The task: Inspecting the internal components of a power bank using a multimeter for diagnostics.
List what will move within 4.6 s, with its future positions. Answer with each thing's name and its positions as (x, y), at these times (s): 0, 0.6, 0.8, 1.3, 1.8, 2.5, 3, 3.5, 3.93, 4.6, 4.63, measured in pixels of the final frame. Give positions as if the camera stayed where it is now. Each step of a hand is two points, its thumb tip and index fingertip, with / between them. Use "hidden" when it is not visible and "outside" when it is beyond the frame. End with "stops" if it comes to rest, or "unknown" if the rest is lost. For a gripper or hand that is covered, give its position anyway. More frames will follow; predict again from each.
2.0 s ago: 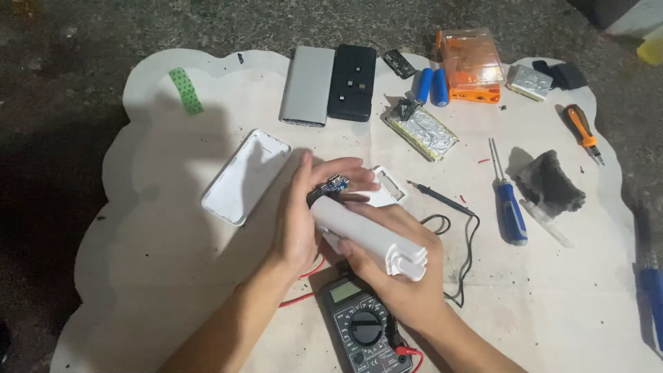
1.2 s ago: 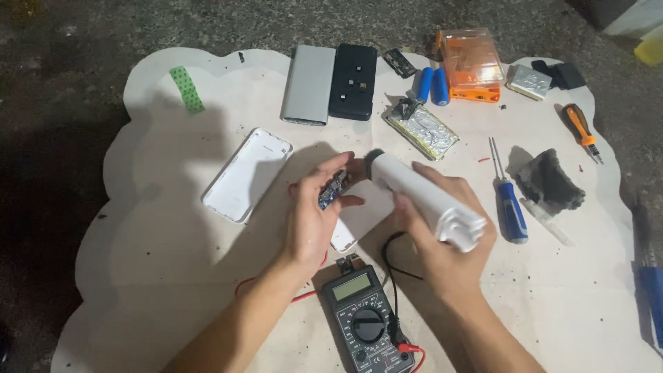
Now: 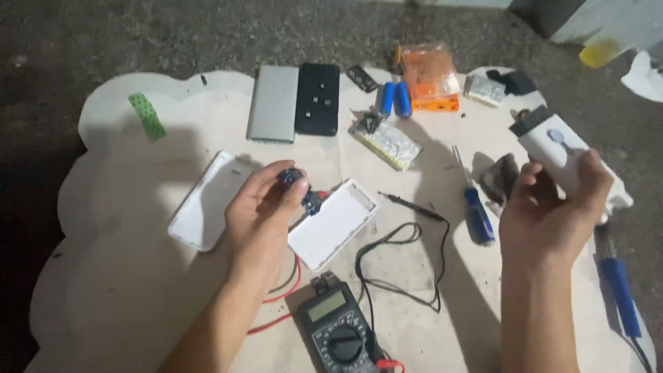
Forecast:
white cleaning brush: (568, 159) (412, 191) (397, 208) (406, 201) (402, 201) (408, 201) (400, 200) (384, 219) (408, 198) stops
small blue circuit board: (300, 191) (325, 199) (321, 201) (328, 207) (328, 206) (323, 202) (326, 206) (315, 201) (331, 211) stops
left hand: (303, 185)/(292, 165) (321, 198)/(319, 165) (318, 201)/(306, 168) (330, 203)/(319, 181) (329, 203)/(321, 181) (321, 198)/(311, 177) (328, 202)/(319, 182) (315, 195)/(307, 176) (333, 205)/(324, 183) stops
right hand: (589, 156)/(584, 155) (404, 184)/(398, 179) (380, 205)/(380, 200) (392, 195)/(392, 186) (386, 196)/(384, 194) (400, 197)/(393, 199) (387, 194)/(383, 194) (366, 222)/(367, 219) (393, 192)/(391, 196) stops

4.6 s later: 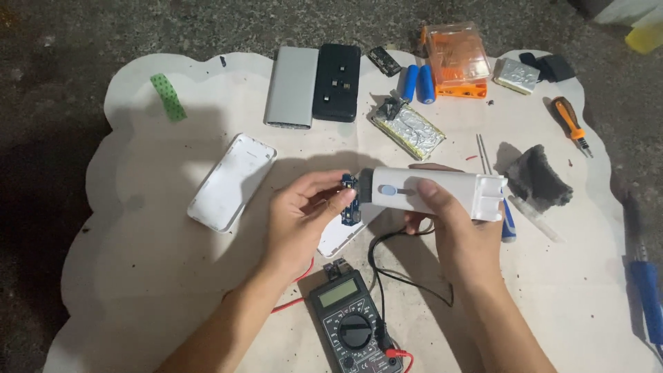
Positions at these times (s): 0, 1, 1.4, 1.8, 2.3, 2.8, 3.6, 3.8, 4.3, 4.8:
white cleaning brush: (433, 193) (415, 203) (411, 207) (421, 202) (388, 221) (426, 203) (427, 204) (397, 220) (439, 205) (393, 221)
small blue circuit board: (350, 199) (341, 195) (339, 195) (334, 191) (333, 194) (350, 183) (345, 190) (347, 185) (354, 193) hidden
left hand: (353, 194)/(345, 173) (343, 188)/(336, 168) (343, 187)/(335, 168) (329, 177)/(337, 162) (329, 186)/(335, 169) (337, 184)/(356, 172) (332, 188)/(346, 172) (336, 189)/(343, 173) (343, 198)/(352, 179) (314, 172)/(340, 180)
right hand: (418, 182)/(415, 188) (397, 199)/(399, 200) (394, 206)/(391, 208) (409, 198)/(405, 193) (366, 222)/(368, 205) (406, 198)/(417, 179) (406, 198)/(419, 175) (375, 218)/(380, 200) (415, 208)/(434, 178) (380, 226)/(380, 202)

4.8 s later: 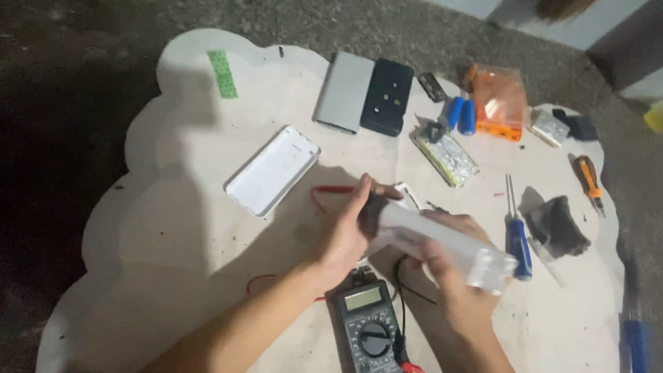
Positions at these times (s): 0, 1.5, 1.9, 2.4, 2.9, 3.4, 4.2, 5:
white cleaning brush: (439, 242) (535, 230) (532, 230) (511, 229) (478, 234) (461, 240) (450, 241) (460, 249)
small blue circuit board: hidden (389, 207) (407, 167) (398, 165) stops
white power bank back cover: (272, 170) (272, 170) (272, 170) (290, 163) (381, 222) (395, 244) (389, 242) (403, 237)
left hand: (367, 180)/(387, 193) (381, 207)/(375, 181) (363, 182)/(357, 148) (309, 181)/(282, 135) (389, 208)/(398, 185) (383, 195)/(413, 245) (389, 197)/(410, 218) (398, 214)/(409, 170)
right hand: (428, 245)/(425, 222) (529, 210)/(533, 213) (527, 208)/(521, 214) (503, 211)/(503, 204) (468, 229)/(468, 205) (433, 232)/(454, 205) (427, 244)/(446, 212) (436, 243)/(444, 226)

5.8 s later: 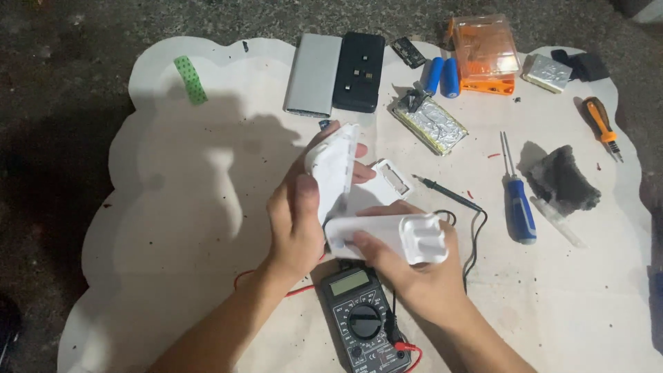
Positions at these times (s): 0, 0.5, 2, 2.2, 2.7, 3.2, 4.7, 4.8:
white cleaning brush: (385, 237) (387, 235) (400, 251) (432, 229) (440, 225) (469, 210) (435, 213) (452, 205)
white power bank back cover: (335, 180) (336, 187) (356, 202) (358, 225) (356, 227) (356, 213) (343, 197) (345, 200)
left hand: (309, 174)/(337, 130) (299, 148)/(371, 163) (331, 161)/(362, 151) (345, 170)/(396, 186) (350, 173)/(397, 180) (353, 181)/(385, 161) (326, 156)/(363, 143) (327, 157)/(389, 179)
right hand: (357, 237)/(360, 222) (360, 245)/(363, 204) (368, 251)/(368, 226) (400, 229)/(412, 194) (405, 220)/(425, 186) (437, 196)/(455, 173) (407, 219)/(419, 182) (425, 200)/(437, 170)

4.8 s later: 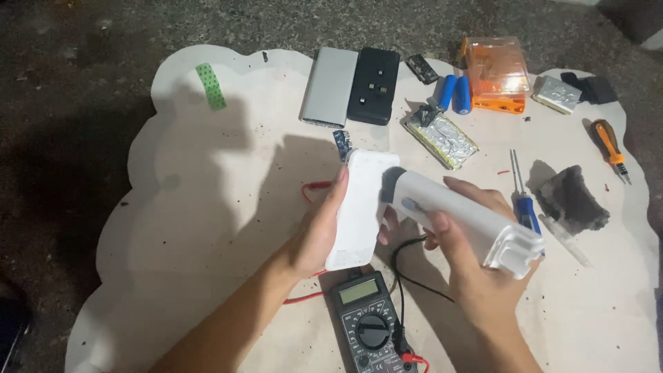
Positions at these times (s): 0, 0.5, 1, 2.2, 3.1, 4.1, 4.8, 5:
white cleaning brush: (464, 220) (556, 199) (534, 190) (480, 190) (443, 212) (425, 214) (427, 210) (427, 209)
white power bank back cover: (360, 210) (362, 215) (348, 200) (360, 217) (353, 227) (344, 197) (323, 177) (322, 176)
left hand: (343, 168)/(401, 192) (339, 171)/(402, 202) (319, 155)/(383, 177) (349, 173)/(399, 156) (357, 170)/(402, 160) (321, 149)/(369, 133) (284, 129)/(338, 109) (284, 129)/(339, 108)
right hand: (438, 214)/(449, 185) (527, 186)/(560, 160) (520, 182)/(527, 151) (438, 179)/(448, 158) (392, 211)/(410, 182) (374, 206)/(386, 184) (379, 211)/(387, 187) (381, 209)/(387, 186)

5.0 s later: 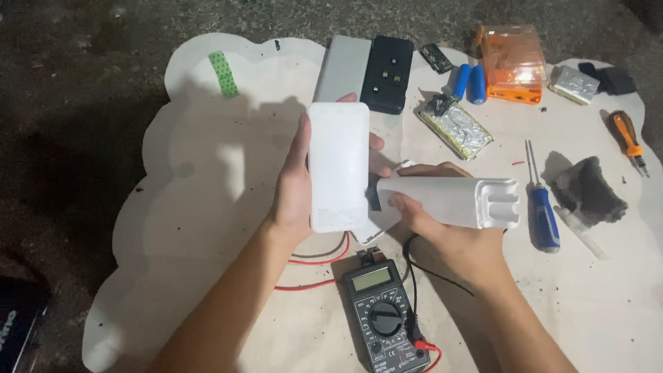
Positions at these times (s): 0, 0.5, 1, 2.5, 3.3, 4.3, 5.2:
white cleaning brush: (444, 201) (452, 197) (476, 183) (464, 196) (461, 207) (435, 221) (433, 209)
white power bank back cover: (339, 167) (340, 168) (347, 172) (367, 203) (369, 203) (351, 194) (337, 168)
left hand: (303, 118)/(356, 99) (305, 117)/(360, 96) (316, 122)/(371, 107) (352, 151)/(401, 145) (366, 166)/(403, 133) (339, 147)/(364, 120) (314, 133)/(350, 98)
right hand: (398, 201)/(403, 177) (405, 196)/(412, 173) (430, 176)/(435, 178) (416, 190)/(431, 164) (414, 196)/(421, 174) (387, 224)/(392, 196) (387, 206)/(398, 185)

